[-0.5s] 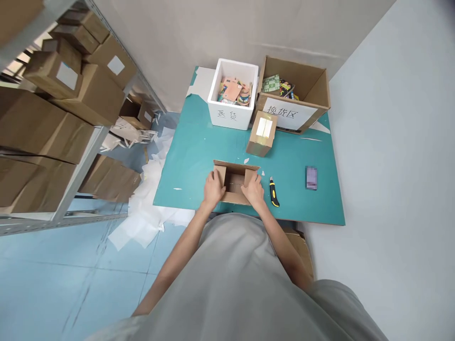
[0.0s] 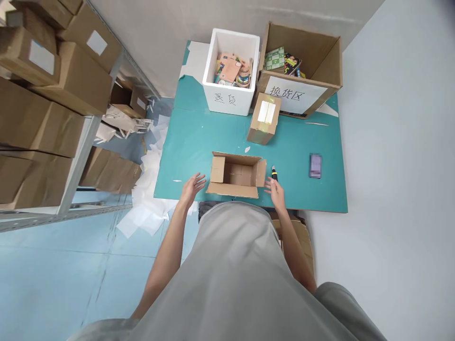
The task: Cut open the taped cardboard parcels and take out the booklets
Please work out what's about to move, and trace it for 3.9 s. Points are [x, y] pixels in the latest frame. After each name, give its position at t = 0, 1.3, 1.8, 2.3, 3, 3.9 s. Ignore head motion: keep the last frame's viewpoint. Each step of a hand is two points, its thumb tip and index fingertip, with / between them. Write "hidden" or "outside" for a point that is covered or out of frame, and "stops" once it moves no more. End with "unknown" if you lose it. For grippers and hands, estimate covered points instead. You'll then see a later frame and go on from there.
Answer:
open empty cardboard box: [237, 176] [235, 161] [237, 162] [246, 164] [241, 170] [221, 333]
left hand: [199, 176]/[201, 174] [216, 169]/[215, 178] [218, 168]/[226, 171] [232, 181]/[224, 180] [216, 174]/[213, 174] [220, 283]/[223, 276]
right hand: [269, 182]/[265, 178] [253, 169]/[251, 175] [257, 169]/[247, 171] [265, 179]/[268, 179] [264, 188]/[262, 185] outside/[200, 330]

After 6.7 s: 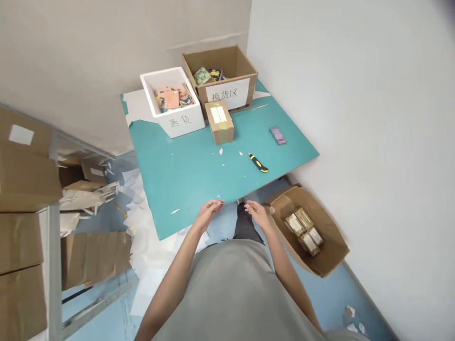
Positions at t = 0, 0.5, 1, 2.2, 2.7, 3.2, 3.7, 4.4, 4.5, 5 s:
taped cardboard parcel with white labels: [220, 122] [220, 122] [220, 128] [220, 165] [221, 179] [224, 173] [223, 172] [226, 179] stops
left hand: [221, 202]/[220, 204] [218, 142]/[212, 140] [223, 140]/[214, 137] [206, 175]/[202, 169] [213, 197]/[209, 193] [209, 186]/[209, 188] [211, 189]/[210, 189] [203, 187]/[204, 187] [208, 192]/[205, 188] [212, 188]/[211, 190]
right hand: [246, 205]/[246, 203] [239, 139]/[239, 137] [232, 133]/[235, 131] [236, 157]/[233, 156] [240, 175]/[238, 170] [242, 168]/[240, 165] [246, 175]/[245, 174] [248, 168]/[246, 168] [248, 174]/[247, 170] [243, 171]/[243, 170]

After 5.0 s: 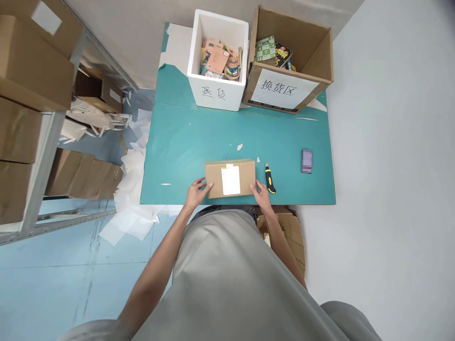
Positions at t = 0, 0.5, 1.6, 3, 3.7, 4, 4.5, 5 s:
taped cardboard parcel with white labels: [230, 179] [231, 179] [238, 182] [206, 183] [232, 176] [229, 176] [230, 178] [232, 160]
left hand: [212, 186]/[211, 185] [209, 196]/[209, 192] [223, 186]/[224, 179] [180, 191]/[180, 186] [209, 180]/[209, 176] [207, 193]/[205, 192] [207, 186]/[205, 184] [211, 148]/[209, 148]
right hand: [251, 186]/[252, 181] [252, 193]/[251, 190] [263, 183]/[261, 184] [192, 197]/[185, 195] [255, 182]/[255, 180] [250, 193]/[251, 195] [253, 189]/[254, 190] [253, 149]/[255, 155]

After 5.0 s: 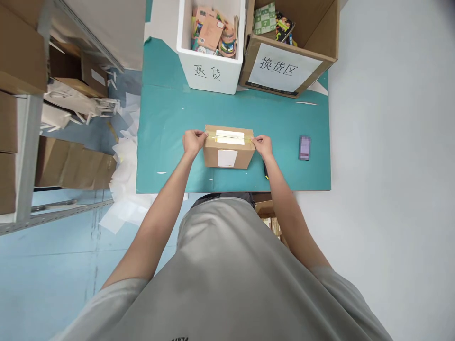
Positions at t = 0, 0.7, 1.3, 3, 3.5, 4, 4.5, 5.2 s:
taped cardboard parcel with white labels: [229, 147] [234, 161] [235, 161] [234, 161] [235, 161] [235, 163] [226, 162] [229, 156]
black and yellow utility knife: [266, 171] [266, 171] [271, 154] [220, 158] [262, 160] [268, 164] [263, 164] [263, 173]
left hand: [206, 134]/[204, 134] [211, 159]/[210, 159] [216, 163]/[216, 158] [216, 165]/[216, 157] [216, 165]/[216, 157] [214, 165]/[214, 158] [204, 162]/[203, 155] [205, 165]/[203, 160]
right hand: [250, 135]/[253, 141] [263, 160]/[260, 163] [271, 158]/[275, 154] [226, 161]/[230, 163] [266, 163]/[270, 163] [269, 168]/[271, 167] [258, 168]/[255, 167] [254, 166]/[254, 167]

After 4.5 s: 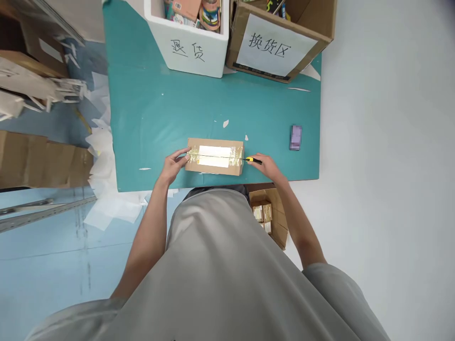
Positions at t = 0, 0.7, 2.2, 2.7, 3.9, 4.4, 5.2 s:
taped cardboard parcel with white labels: [215, 156] [218, 149] [240, 154] [238, 157] [240, 161] [239, 161] [218, 163]
black and yellow utility knife: [253, 160] [253, 167] [228, 164] [223, 179] [261, 167] [263, 180] [248, 169]
left hand: [191, 158]/[190, 150] [193, 161]/[190, 154] [225, 147]/[221, 145] [224, 148]/[221, 146] [236, 153]/[234, 145] [235, 153]/[232, 144] [193, 162]/[191, 153]
right hand: [248, 163]/[246, 161] [245, 161]/[245, 161] [227, 168]/[228, 161] [228, 186]/[227, 180] [260, 172]/[264, 164] [262, 184]/[264, 177] [247, 164]/[245, 166]

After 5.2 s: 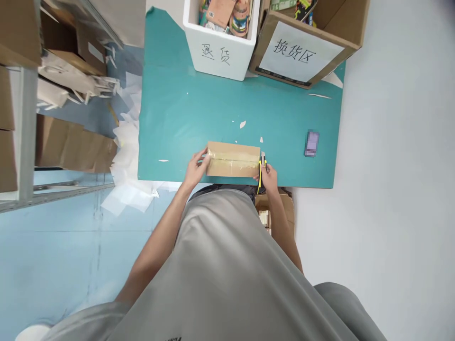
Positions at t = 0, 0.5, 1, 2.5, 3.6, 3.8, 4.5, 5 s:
taped cardboard parcel with white labels: [233, 160] [244, 164] [245, 163] [227, 162] [253, 162] stops
black and yellow utility knife: [261, 170] [246, 165] [233, 164] [261, 177] [254, 171] [244, 172] [237, 180] [280, 173]
left hand: [210, 157]/[208, 148] [229, 171]/[226, 154] [229, 171]/[226, 154] [200, 166]/[196, 152] [243, 153]/[237, 150] [243, 152]/[237, 150] [241, 154]/[237, 152] [240, 152]/[237, 145]
right hand: [261, 165]/[258, 166] [249, 168]/[246, 162] [240, 167]/[237, 164] [255, 173]/[255, 177] [256, 176]/[256, 165] [247, 178]/[244, 165] [245, 192]/[241, 177] [281, 170]/[283, 164]

